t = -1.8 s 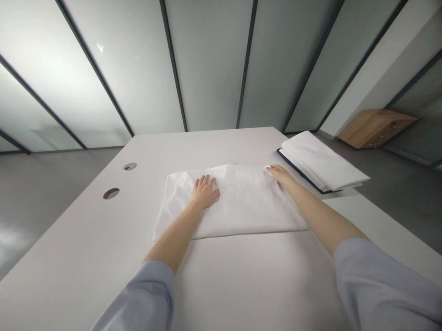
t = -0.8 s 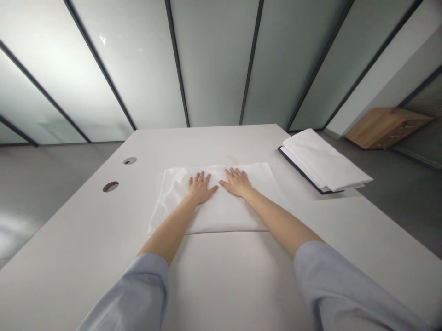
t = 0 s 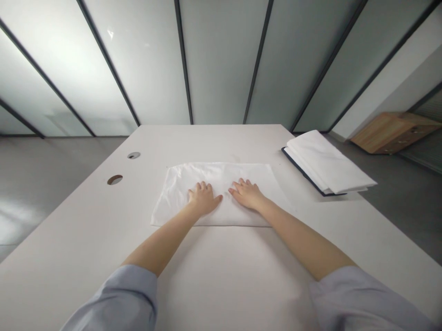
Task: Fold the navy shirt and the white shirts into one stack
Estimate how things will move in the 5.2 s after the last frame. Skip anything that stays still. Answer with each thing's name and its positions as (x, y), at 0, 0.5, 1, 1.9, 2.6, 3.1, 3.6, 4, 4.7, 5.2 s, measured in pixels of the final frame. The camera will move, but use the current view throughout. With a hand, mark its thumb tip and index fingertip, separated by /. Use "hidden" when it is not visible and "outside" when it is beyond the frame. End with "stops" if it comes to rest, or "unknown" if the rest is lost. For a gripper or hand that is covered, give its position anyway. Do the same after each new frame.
white shirt: (224, 194) (222, 177) (220, 180) (214, 168) (224, 189) (224, 190) (227, 194) (223, 193) (222, 192) (222, 183)
left hand: (221, 194)/(210, 186) (222, 184)/(220, 177) (187, 190)/(181, 179) (210, 189)/(202, 178) (209, 180)/(208, 179) (201, 179)/(196, 176) unknown
right hand: (229, 188)/(232, 185) (225, 182)/(223, 176) (253, 188)/(256, 178) (226, 188)/(225, 181) (245, 174)/(248, 174) (245, 175)/(247, 174) (247, 173)/(245, 168) (250, 175)/(248, 164) (251, 184)/(243, 172) (255, 169)/(249, 165)

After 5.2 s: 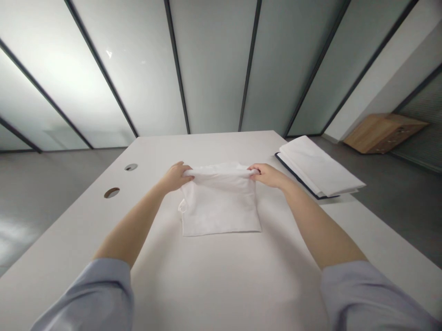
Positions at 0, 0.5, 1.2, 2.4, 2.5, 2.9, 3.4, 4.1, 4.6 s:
white shirt: (220, 191) (217, 150) (216, 179) (214, 186) (215, 186) (214, 189) (215, 190) (213, 192) (215, 198)
left hand: (192, 177)/(193, 173) (184, 167)/(189, 159) (186, 196)/(189, 187) (189, 187)/(187, 192) (188, 185)/(186, 190) (182, 186)/(178, 175) (213, 189)/(211, 179) (177, 182)/(176, 179) (170, 182)/(171, 182)
right hand: (251, 177)/(245, 173) (251, 167)/(245, 162) (244, 195)/(239, 186) (244, 186)/(243, 188) (244, 187)/(243, 182) (244, 190)/(240, 185) (225, 187)/(222, 179) (221, 190)/(224, 184) (221, 194)/(220, 193)

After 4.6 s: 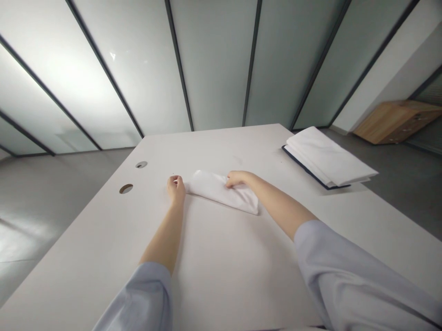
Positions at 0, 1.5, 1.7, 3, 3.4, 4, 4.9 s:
white shirt: (222, 191) hidden (325, 150) (334, 151) stops
left hand: (179, 177)/(180, 177) (183, 180)/(181, 180) (183, 180)/(182, 180) (211, 191)/(202, 180) stops

